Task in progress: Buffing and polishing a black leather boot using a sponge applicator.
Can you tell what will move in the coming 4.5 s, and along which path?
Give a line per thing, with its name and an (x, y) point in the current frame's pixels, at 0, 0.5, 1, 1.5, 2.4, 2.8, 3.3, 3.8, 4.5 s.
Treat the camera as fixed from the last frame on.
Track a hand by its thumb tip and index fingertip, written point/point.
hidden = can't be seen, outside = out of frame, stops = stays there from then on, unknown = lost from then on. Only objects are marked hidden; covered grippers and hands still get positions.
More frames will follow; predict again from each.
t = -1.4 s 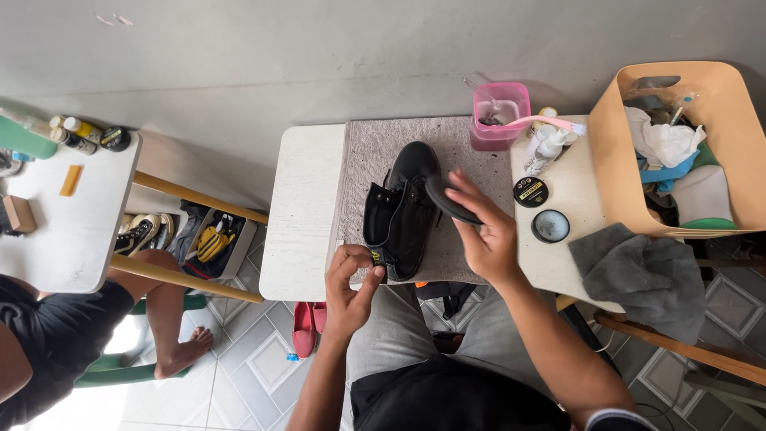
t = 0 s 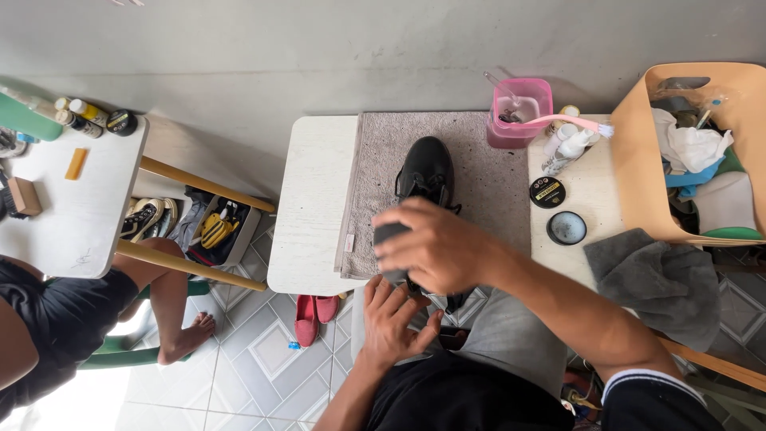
black leather boot: (424, 198) (413, 207) (406, 204) (404, 210) (402, 185) stops
dark oval sponge applicator: (390, 249) (414, 277) (412, 274) (445, 171) (511, 211) (525, 226) (522, 228) (525, 230) (506, 192)
left hand: (439, 309)/(426, 303) (407, 292)/(379, 251) (410, 281)/(378, 261) (411, 287)/(378, 246) (387, 256)/(368, 227) (409, 260)/(371, 213) (404, 256)/(369, 210) (403, 256)/(370, 215) (402, 253)/(366, 223)
right hand: (401, 261)/(380, 273) (428, 293)/(417, 269) (423, 289)/(409, 266) (451, 188)/(446, 157) (520, 217)/(523, 195) (538, 234)/(542, 215) (531, 234)/(534, 217) (533, 235)/(536, 217) (507, 197)/(507, 178)

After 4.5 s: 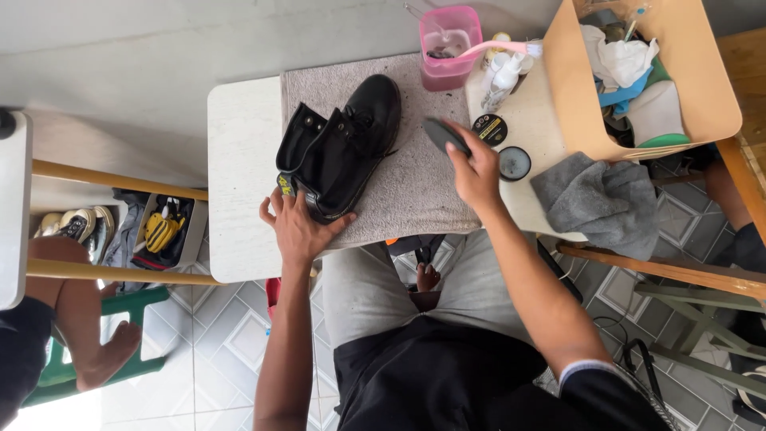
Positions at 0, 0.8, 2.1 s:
dark oval sponge applicator: (445, 138) (408, 133) (383, 180)
right hand: (447, 142)/(444, 122) (417, 146)/(412, 123) (396, 192)/(375, 167)

